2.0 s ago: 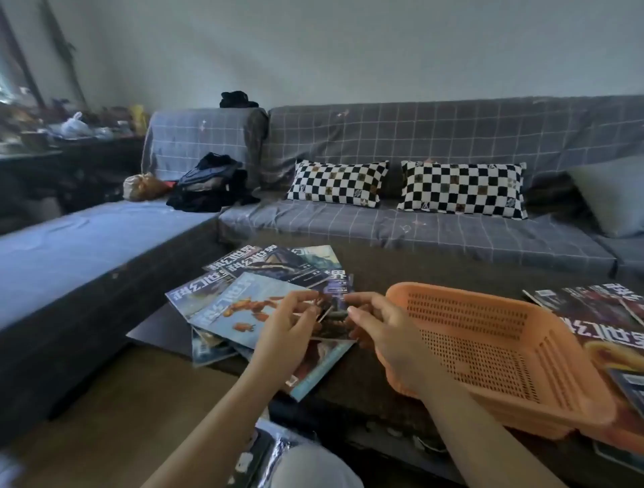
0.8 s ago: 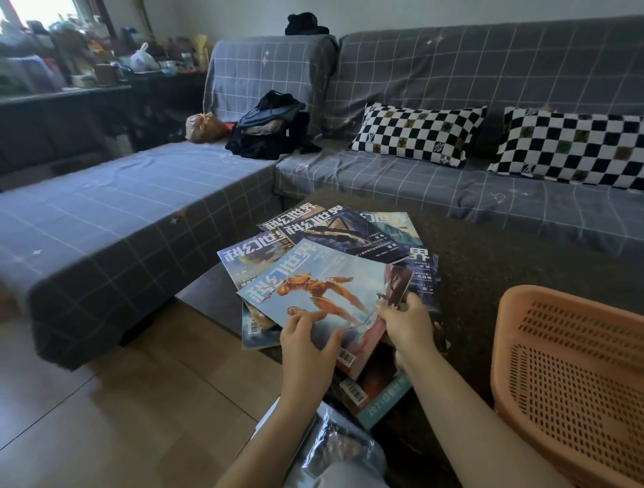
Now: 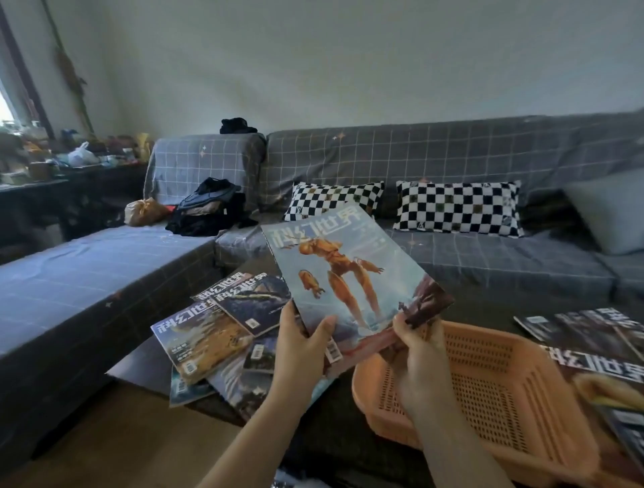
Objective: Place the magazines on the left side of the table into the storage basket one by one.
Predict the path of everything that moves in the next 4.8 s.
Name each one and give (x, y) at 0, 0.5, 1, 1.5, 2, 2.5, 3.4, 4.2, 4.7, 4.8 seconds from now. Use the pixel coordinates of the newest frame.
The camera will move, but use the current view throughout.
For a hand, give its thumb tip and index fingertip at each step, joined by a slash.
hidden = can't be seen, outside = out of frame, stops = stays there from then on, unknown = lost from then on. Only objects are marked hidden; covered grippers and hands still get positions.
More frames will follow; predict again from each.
light blue magazine with orange robot: (352, 284) (443, 291) (460, 341) (466, 375) (465, 375) (471, 358) stops
navy magazine with diagonal spacecraft: (254, 302) (254, 302) (254, 302) (254, 302) (254, 302) (254, 302) (277, 310) (301, 286) (422, 307) (447, 324)
left hand: (329, 315)/(315, 297) (403, 315)/(396, 288) (418, 335)/(423, 327) (421, 362)/(420, 364) (424, 355)/(419, 349) (391, 322)/(387, 309) (266, 313)/(251, 312) (260, 306)/(261, 297) (373, 324)/(371, 307) (396, 329)/(394, 319)
right hand: (392, 316)/(404, 297) (508, 335)/(509, 319) (508, 344)/(515, 332) (513, 375)/(520, 378) (507, 365)/(507, 365) (445, 322)/(449, 309) (301, 304)/(319, 297) (320, 290)/(327, 291) (455, 318)/(460, 298) (483, 338)/(490, 320)

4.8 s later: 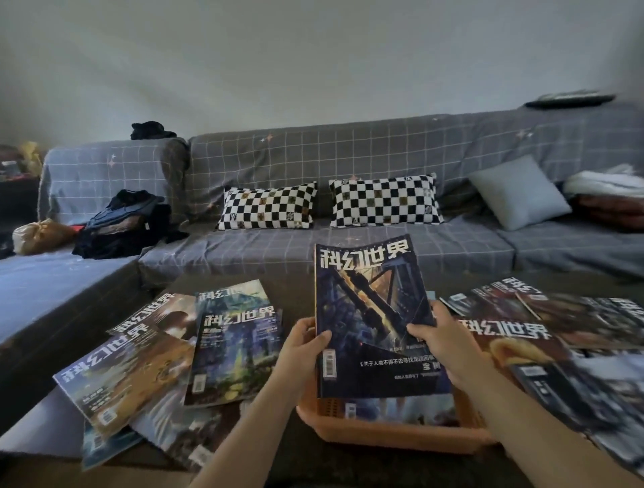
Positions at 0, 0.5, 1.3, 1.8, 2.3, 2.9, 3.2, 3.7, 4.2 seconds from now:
navy magazine with diagonal spacecraft: (377, 317) (406, 354) (403, 359) (399, 355) stops
magazine with purple-green forest: (235, 354) (235, 354) (235, 354) (235, 354) (235, 354) (248, 348) (237, 329) (299, 287) (408, 339)
left hand: (328, 332)/(326, 322) (358, 361)/(351, 347) (358, 357)/(363, 362) (354, 339)/(347, 320) (259, 339)/(255, 326) (221, 358)/(213, 360) (199, 347)/(190, 342) (248, 310)/(244, 294) (365, 347)/(363, 337)
right hand: (405, 326)/(411, 309) (443, 369)/(447, 353) (442, 367)/(439, 376) (423, 342)/(430, 318) (288, 338)/(286, 325) (265, 356)/(274, 355) (265, 331)/(275, 325) (332, 291)/(339, 278) (440, 346)/(449, 325)

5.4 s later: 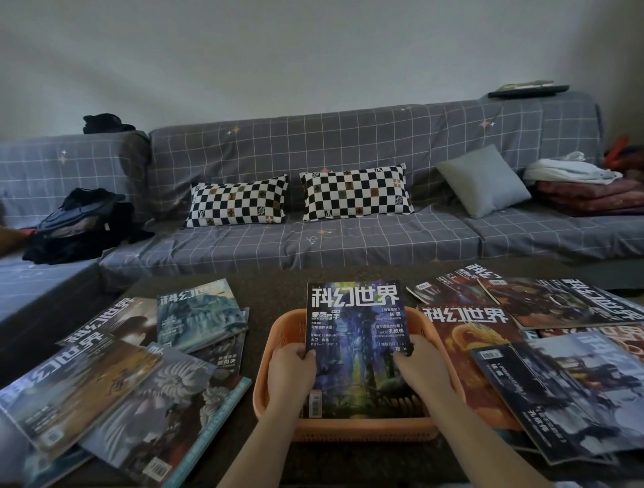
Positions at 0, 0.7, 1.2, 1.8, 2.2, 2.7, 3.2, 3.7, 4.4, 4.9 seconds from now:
magazine with purple-green forest: (362, 348) (362, 347) (377, 339) (377, 339) (377, 339) (377, 339) (377, 339) (377, 339) hidden hidden
magazine with orange desert: (75, 390) (75, 390) (75, 390) (75, 390) (74, 385) (76, 383) (127, 342) (281, 298) (366, 340) (362, 345)
left hand: (309, 350)/(316, 358) (312, 341)/(318, 337) (218, 360)/(222, 347) (98, 435)/(82, 429) (78, 414)/(46, 437) (56, 426)/(43, 428) (62, 417)/(60, 408) (225, 347)/(225, 331) (318, 341)/(313, 333) (308, 344)/(311, 352)
right hand: (395, 349)/(393, 351) (388, 340)/(401, 316) (265, 354)/(261, 337) (170, 393)/(184, 374) (136, 391)/(163, 359) (140, 380)/(172, 355) (164, 342)/(180, 329) (311, 306)/(320, 283) (391, 346)/(400, 322) (389, 357)/(403, 337)

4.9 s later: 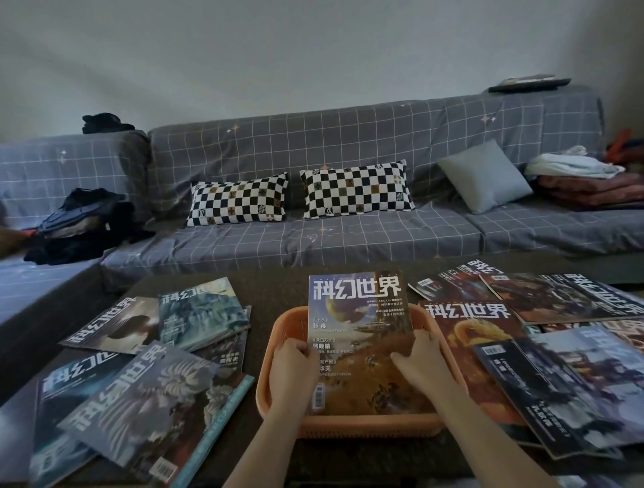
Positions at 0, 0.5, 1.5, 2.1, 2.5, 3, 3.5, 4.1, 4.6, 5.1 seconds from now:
magazine with white spirals and teal stripe: (153, 411) (153, 411) (153, 411) (160, 413) (165, 432) (150, 393) (301, 335) (363, 337) (363, 343) (364, 343)
left hand: (310, 341)/(314, 349) (314, 347)/(323, 362) (182, 386)/(182, 375) (129, 436)/(114, 425) (119, 448)/(109, 439) (82, 415)/(77, 395) (251, 342)/(249, 325) (319, 333)/(318, 320) (312, 335)/(313, 338) (314, 337)/(321, 345)
right hand: (392, 353)/(406, 333) (393, 345)/(396, 338) (232, 359)/(234, 342) (204, 383)/(226, 360) (206, 406)/(234, 392) (200, 377)/(216, 369) (336, 332)/(349, 322) (394, 338)/(404, 327) (394, 346)/(408, 339) (394, 353)/(403, 356)

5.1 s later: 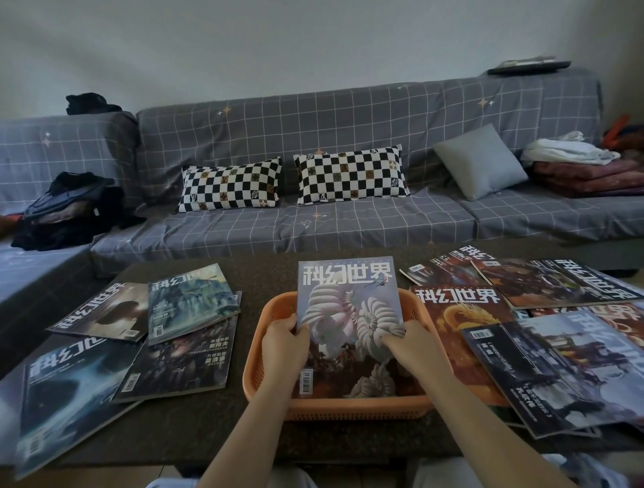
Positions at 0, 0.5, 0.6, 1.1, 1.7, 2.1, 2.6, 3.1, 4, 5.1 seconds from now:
magazine with white spirals and teal stripe: (354, 327) (354, 328) (357, 304) (357, 304) (357, 304) (357, 304) (357, 304) (357, 304) (357, 304) hidden
magazine with teal waterfall cliffs: (191, 302) (191, 302) (191, 302) (191, 302) (183, 297) (193, 300) (172, 284) (262, 272) (355, 311) (355, 325)
left hand: (303, 322)/(310, 329) (308, 323)/(311, 336) (305, 316)/(309, 322) (206, 311)/(204, 301) (153, 318)/(156, 325) (169, 315)/(160, 318) (126, 326)/(124, 319) (206, 312)/(199, 285) (314, 313)/(307, 300) (302, 311)/(300, 311)
right hand: (383, 337)/(392, 340) (387, 313)/(395, 294) (380, 306)/(389, 284) (247, 296)/(247, 285) (199, 308)/(223, 302) (222, 303)/(241, 300) (203, 296)/(215, 286) (293, 269)/(301, 252) (378, 308)/(389, 290) (384, 319)/(393, 312)

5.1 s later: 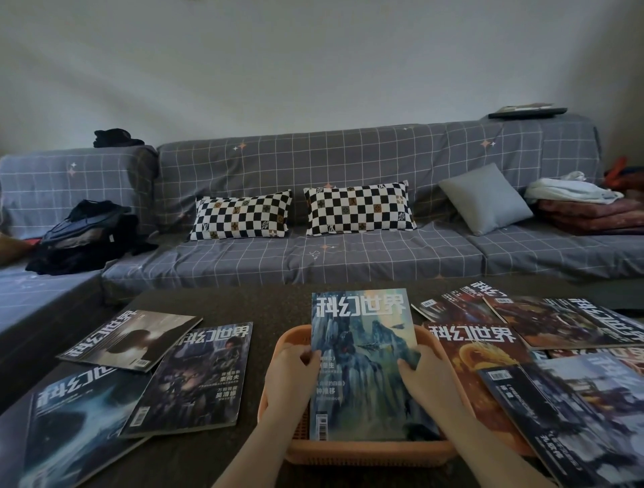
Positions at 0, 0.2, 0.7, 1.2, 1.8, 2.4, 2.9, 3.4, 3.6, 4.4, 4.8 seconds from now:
dark magazine with armored figures: (196, 377) (196, 377) (196, 377) (192, 380) (188, 398) (139, 384) (279, 338) (367, 346) (374, 358) (366, 364) (369, 364)
left hand: (318, 347)/(315, 346) (321, 346)/(309, 336) (245, 342)/(244, 332) (161, 386)/(162, 380) (147, 402)/(142, 402) (52, 417)/(64, 407) (222, 362)/(222, 357) (320, 364)/(313, 355) (327, 366)/(325, 355) (316, 366)/(321, 377) (308, 351)/(304, 339)
right hand: (400, 357)/(409, 350) (400, 353)/(408, 343) (293, 336)/(294, 320) (206, 380)/(213, 376) (205, 407)/(228, 385) (196, 375)/(209, 361) (328, 335)/(334, 321) (401, 337)/(401, 325) (412, 351)/(412, 331) (402, 367)/(407, 359) (393, 346)/(409, 320)

